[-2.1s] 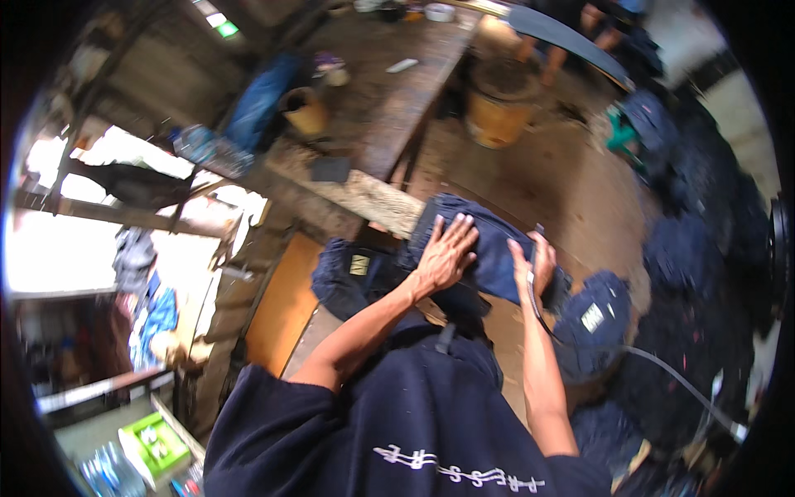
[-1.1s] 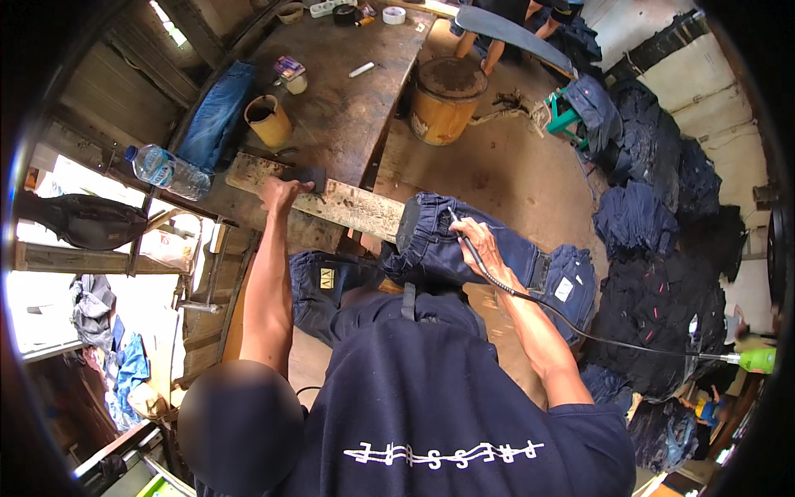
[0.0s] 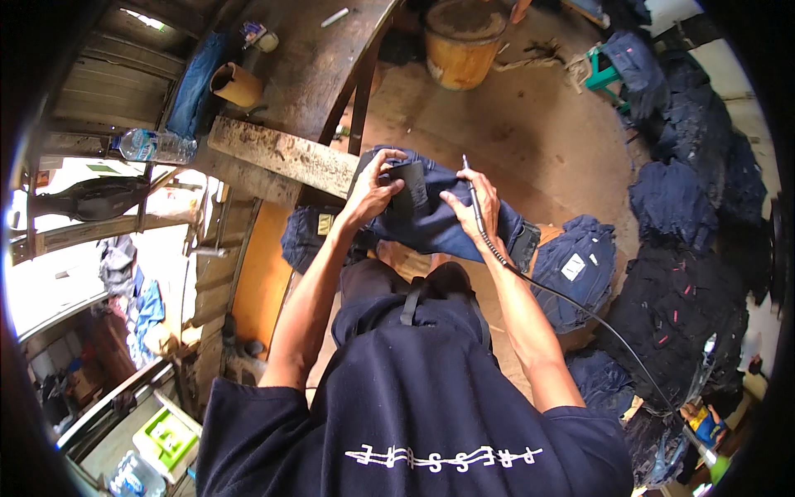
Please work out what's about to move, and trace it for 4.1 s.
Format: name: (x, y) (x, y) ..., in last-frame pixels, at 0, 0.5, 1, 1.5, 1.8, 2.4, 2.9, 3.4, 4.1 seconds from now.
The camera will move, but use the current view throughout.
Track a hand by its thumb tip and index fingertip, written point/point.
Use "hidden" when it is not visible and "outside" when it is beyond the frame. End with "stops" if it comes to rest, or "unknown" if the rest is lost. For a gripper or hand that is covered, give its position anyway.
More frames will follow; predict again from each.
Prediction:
dark blue denim shorts: (437, 214) (428, 208) (438, 184) stops
corded rotary grinder pen: (476, 205) (471, 182) (443, 223) (440, 227) (439, 228) (438, 227) (449, 217) stops
small black rubber pad: (409, 189) (402, 176) (392, 180) stops
left hand: (402, 186)/(405, 163) (408, 203)/(400, 169) (407, 207)/(400, 162) (409, 207)/(400, 161) (408, 207)/(399, 160) (410, 205)/(399, 159) (422, 201)/(395, 158) stops
right hand: (443, 194)/(455, 175) (441, 168)/(449, 159) (430, 214)/(426, 201) (426, 218)/(420, 203) (427, 219)/(420, 204) (427, 218)/(421, 203) (439, 208)/(429, 193) stops

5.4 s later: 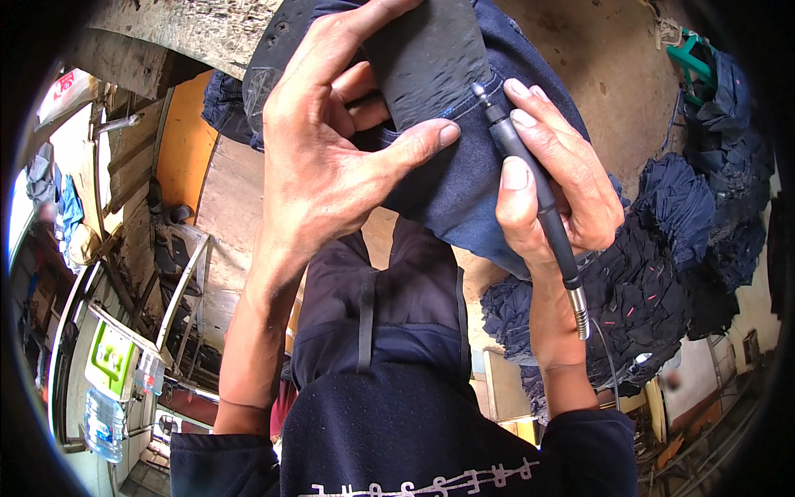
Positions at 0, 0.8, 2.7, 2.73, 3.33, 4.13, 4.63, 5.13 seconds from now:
dark blue denim shorts: (478, 162) (478, 162) (385, 104) (368, 101) (286, 33) (288, 73) stops
corded rotary grinder pen: (540, 199) (471, 240) (587, 237) (583, 228) (617, 191) (509, 261) (522, 254) (536, 243)
left hand: (457, 98)/outside (390, 81)/(408, 0) (238, 90)/(214, 98) (205, 76)/(182, 93) (527, 117)/(528, 76) (553, 70)/(547, 47) (550, 62)/(549, 42) (558, 72)/(549, 47)
right hand: (522, 155)/(524, 107) (457, 202)/(457, 163) (550, 185)/(596, 174) (540, 172)/(586, 160) (616, 135)/(612, 105) (481, 232)/(473, 217) (496, 219)/(491, 199) (516, 202)/(516, 175)

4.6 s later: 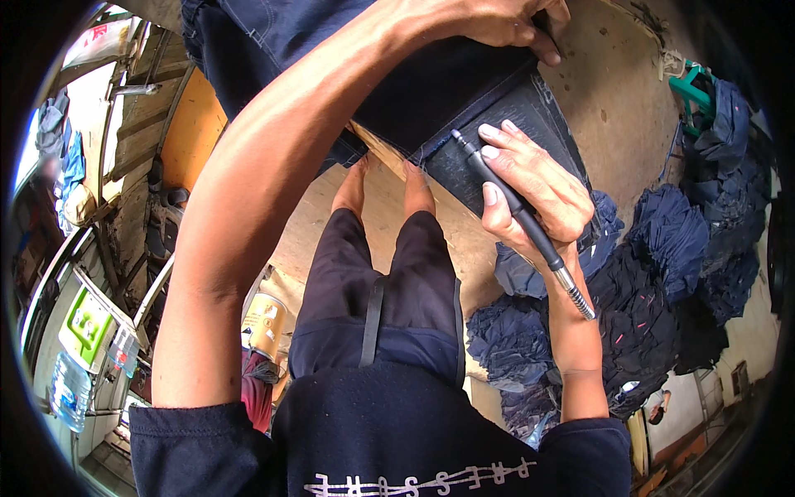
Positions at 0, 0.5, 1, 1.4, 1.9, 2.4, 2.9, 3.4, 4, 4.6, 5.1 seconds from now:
dark blue denim shorts: (317, 37) (314, 38) (315, 36) (316, 30) (366, 49) (365, 64) (362, 67) (361, 65) (361, 63) (364, 72) (362, 61)
corded rotary grinder pen: (518, 211) (532, 200) (518, 211) (531, 205) (536, 209) (512, 227) (521, 224) (533, 215) (546, 204) (536, 214) (505, 232)
left hand: (544, 46)/(544, 31) (550, 52)/(544, 33) (547, 50)/(542, 31) (537, 50)/(532, 36) (416, 166)/(411, 152) (408, 149)/(407, 150) (405, 150)/(409, 143) (407, 151)/(406, 147) (404, 150)/(405, 151) (405, 151)/(405, 146) (411, 149)/(413, 147)
right hand: (492, 178)/(488, 152) (512, 160)/(511, 131) (491, 177)/(487, 152) (505, 164)/(505, 137) (515, 168)/(517, 137) (489, 189)/(484, 158) (498, 181)/(497, 151) (515, 171)/(515, 139) (533, 159)/(538, 128) (517, 171)/(518, 144) (484, 197)/(477, 175)

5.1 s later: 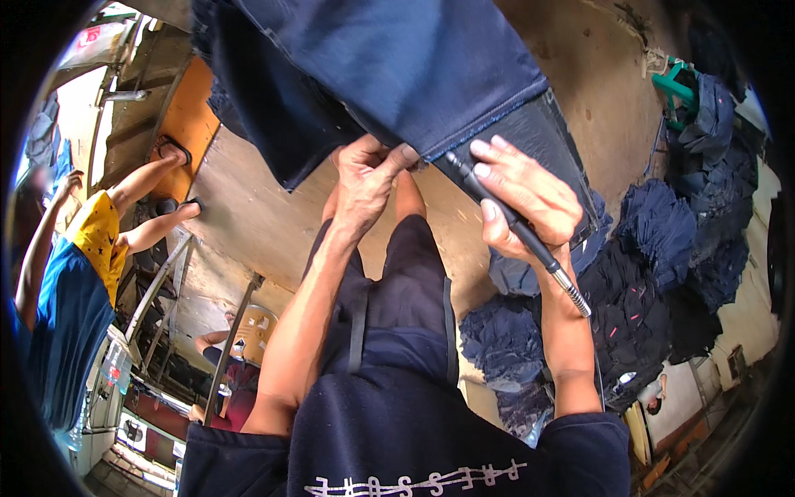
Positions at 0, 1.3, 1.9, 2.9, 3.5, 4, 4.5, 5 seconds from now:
dark blue denim shorts: (366, 62) (419, 84) (573, 226) (444, 53) (472, 90) (458, 75) (446, 67) (443, 38)
corded rotary grinder pen: (512, 224) (584, 202) (677, 228) (363, 76) (415, 67) (563, 169) (562, 190) (456, 125)
small black rubber pad: hidden hidden hidden hidden (287, 3) (343, 10) outside outside
left hand: (414, 148)/(415, 146) (286, 47)/(266, 44) (515, 134)/(490, 134) unknown
right hand: (490, 191)/(483, 169) (564, 166)/(583, 160) (685, 186)/(696, 190) (355, 45)/(383, 9) (425, 14)/(438, 2) (540, 103)/(566, 105) (567, 143)/(571, 120) (431, 96)/(417, 58)

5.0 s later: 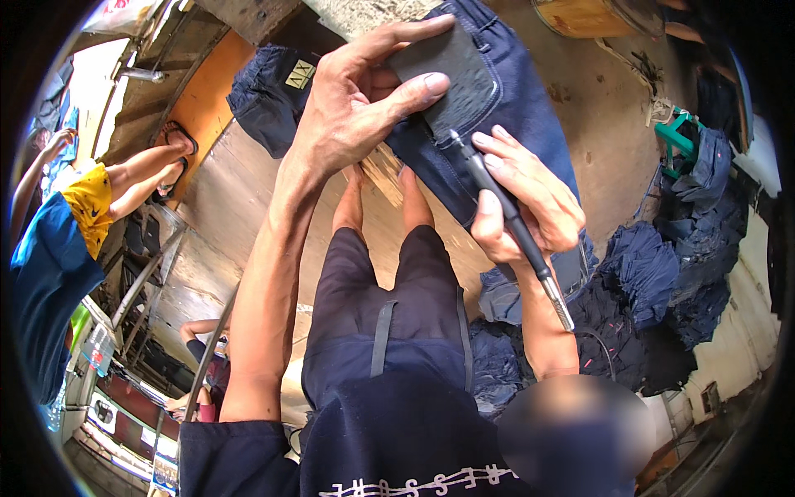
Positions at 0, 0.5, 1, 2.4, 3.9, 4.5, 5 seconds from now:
corded rotary grinder pen: (509, 217) (501, 210) (503, 208) (526, 193) (545, 167) stops
left hand: (443, 90)/(443, 25) (444, 88)/(442, 23) (444, 86)/(443, 20) (464, 145)/(459, 53) (468, 140)/(453, 43) unknown
right hand: (492, 185)/(492, 153) (490, 188)/(487, 155) (490, 189)/(488, 154) (513, 173)/(509, 138) (533, 146)/(531, 105) stops

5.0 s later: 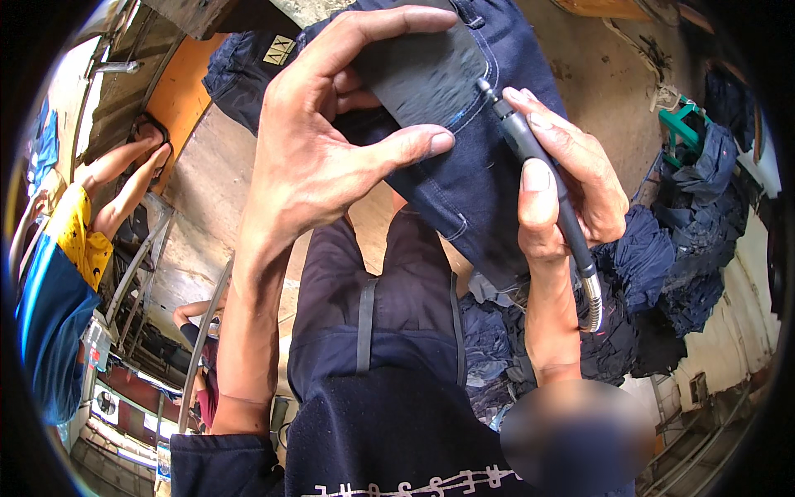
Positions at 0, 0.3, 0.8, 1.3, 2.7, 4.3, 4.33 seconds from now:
dark blue denim shorts: (484, 143) (484, 143) (484, 143) (484, 143) (431, 77) (426, 145) (426, 145)
corded rotary grinder pen: (553, 186) (524, 223) (487, 239) (620, 230) (536, 288) (516, 313) (517, 313)
small black rubber pad: (425, 72) (426, 78) (420, 84) (374, 63) hidden hidden hidden
left hand: (448, 144)/(431, 32) (434, 115)/(437, 27) (417, 108)/(434, 30) (355, 72)/outside (482, 205)/(434, 138) (449, 246)/(430, 214) (448, 244)/(430, 212)
right hand: (534, 161)/(537, 111) (525, 210)/(523, 161) (480, 212)/(477, 171) (632, 234)/(630, 186) (531, 245)/(533, 212) (504, 286)/(512, 273) (505, 285)/(513, 272)

